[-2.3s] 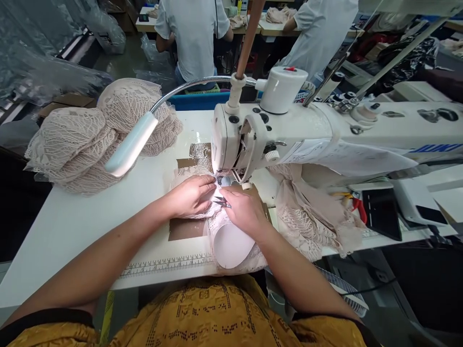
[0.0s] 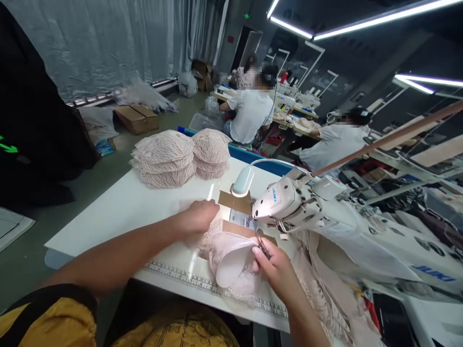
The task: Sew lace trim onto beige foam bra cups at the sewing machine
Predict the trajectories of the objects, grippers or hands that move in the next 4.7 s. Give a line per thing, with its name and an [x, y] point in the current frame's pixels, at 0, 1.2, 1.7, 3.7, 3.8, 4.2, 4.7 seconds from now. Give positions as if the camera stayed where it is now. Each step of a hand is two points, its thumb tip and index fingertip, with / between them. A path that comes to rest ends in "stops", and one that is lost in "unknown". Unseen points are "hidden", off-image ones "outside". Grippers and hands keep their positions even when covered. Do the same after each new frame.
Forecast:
black thread snips: [263, 247] [258, 249] [341, 289] [313, 303] [324, 300] hidden hidden
lace-covered beige bra cup: [197, 229] [175, 150] hidden hidden hidden hidden hidden
lace-covered beige bra cup: hidden hidden [319, 291] hidden [211, 264] [199, 283] [193, 288]
sheer beige mesh piece: hidden hidden hidden hidden [216, 232] [215, 239] [217, 244]
left hand: [206, 221]/[213, 218] [187, 181]/[191, 165] [252, 269]/[255, 267] unknown
right hand: [254, 245]/[250, 251] [259, 248]/[249, 243] [336, 283]/[331, 284] [315, 303]/[307, 288] [322, 299]/[316, 288] [260, 275]/[243, 256] [220, 259]/[210, 249]

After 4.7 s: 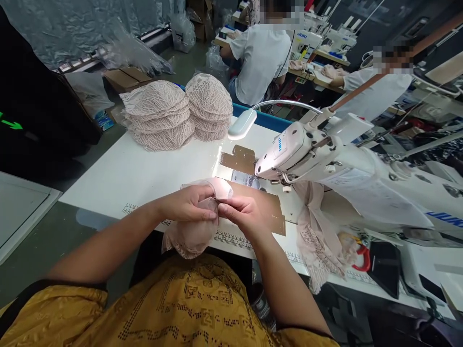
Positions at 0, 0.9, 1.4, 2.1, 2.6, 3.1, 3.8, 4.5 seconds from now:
lace-covered beige bra cup: [192, 229] [253, 244] [245, 250] [232, 259] [228, 240] [224, 234] [222, 237] [230, 219]
sheer beige mesh piece: [213, 191] [205, 207] [159, 178] stops
left hand: [220, 215]/[221, 208] [222, 211]/[228, 204] [201, 206]/[208, 177] [216, 275]/[238, 234] [224, 240]/[231, 211] [227, 233]/[222, 233] [214, 205]/[208, 224] [203, 257]/[199, 265]
right hand: [217, 206]/[208, 199] [269, 248]/[257, 237] unknown

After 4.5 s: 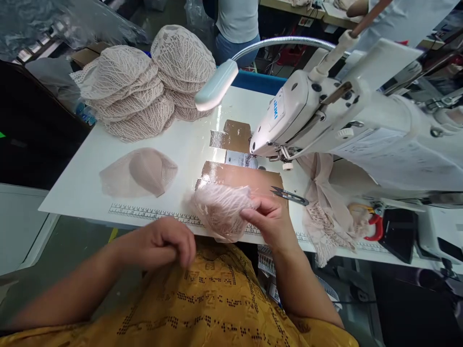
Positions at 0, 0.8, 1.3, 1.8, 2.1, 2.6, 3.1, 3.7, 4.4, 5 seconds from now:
lace-covered beige bra cup: [221, 210] [220, 240] [212, 233] [216, 230] [215, 232] [216, 232] [221, 234] [226, 232] [196, 140] [222, 173]
left hand: [192, 257]/[187, 266] [192, 236]/[206, 205] [200, 231]/[212, 201] [211, 244]/[217, 224] [209, 221]/[214, 218] [218, 216]/[218, 222] [207, 223]/[209, 227] [238, 220]/[235, 224] [215, 141]/[211, 149] [244, 177]/[243, 179]
right hand: [240, 209]/[246, 217] [230, 250]/[246, 252] [223, 238]/[229, 239] [223, 219]/[228, 227] [225, 219]/[229, 225] [227, 221]/[227, 215] [232, 223]/[235, 227] [237, 221]/[245, 224] [276, 188]/[271, 190] [252, 182]/[243, 183]

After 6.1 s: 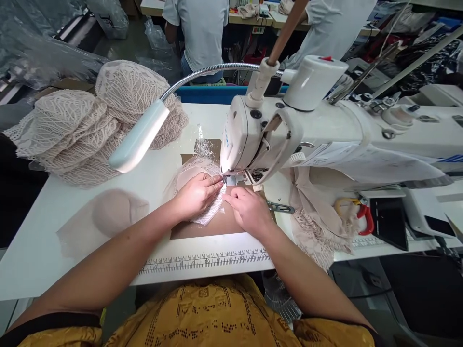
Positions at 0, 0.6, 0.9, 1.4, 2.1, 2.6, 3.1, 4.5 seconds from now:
lace-covered beige bra cup: [197, 188] [200, 189] [200, 189] [201, 188] [201, 190] [198, 184] [190, 188] [71, 293]
sheer beige mesh piece: [103, 220] [103, 220] [103, 220] [103, 220] [103, 220] [103, 220] [103, 220] [88, 232]
left hand: [219, 192]/[225, 186] [217, 193]/[210, 200] [216, 193]/[211, 199] [218, 193]/[218, 193] [214, 193]/[222, 189] [215, 188]/[222, 183] [212, 187]/[217, 176] [89, 250]/[90, 246]
right hand: [235, 200]/[223, 197] [240, 198]/[227, 194] [239, 198]/[225, 193] [238, 200]/[222, 194] [239, 199]/[227, 196] [240, 198]/[227, 194] [235, 196]/[225, 190] [88, 241]/[99, 218]

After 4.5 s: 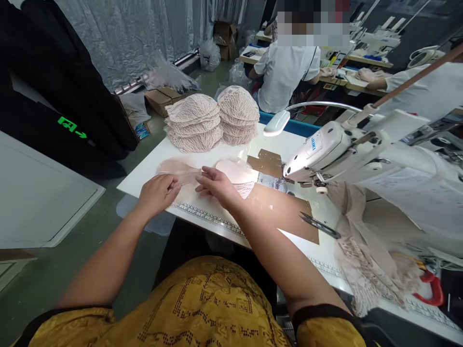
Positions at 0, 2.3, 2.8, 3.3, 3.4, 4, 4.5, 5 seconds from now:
sheer beige mesh piece: [177, 176] [182, 185] stops
lace-covered beige bra cup: hidden [265, 256] [271, 239] [269, 232] [266, 227] [267, 229] [262, 217] [255, 236]
left hand: [181, 185]/[178, 185] [251, 243]/[256, 229] [256, 237]/[259, 228] [261, 229]/[268, 218] [258, 226]/[263, 213] [250, 232]/[253, 224] [260, 244]/[263, 232] [245, 232]/[259, 215]

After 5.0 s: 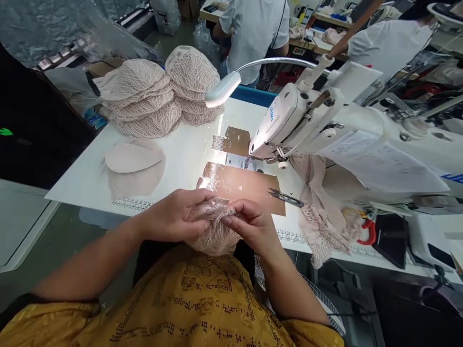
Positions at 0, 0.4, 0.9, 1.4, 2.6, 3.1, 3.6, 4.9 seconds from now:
lace-covered beige bra cup: [213, 227] [213, 223] [217, 221] [220, 219] [216, 167] [222, 160] [223, 159] [224, 154]
left hand: [204, 225]/[218, 203] [208, 221]/[218, 200] [221, 216]/[222, 211] [229, 201]/[224, 208] [243, 184]/[234, 186] [245, 174]/[241, 181] [245, 170]/[242, 174] [238, 164]/[243, 157]
right hand: [223, 217]/[225, 217] [221, 214]/[221, 214] [226, 203]/[230, 212] [233, 201]/[237, 207] [244, 182]/[238, 181] [249, 180]/[239, 178] [249, 180]/[239, 177] [254, 181]/[243, 171]

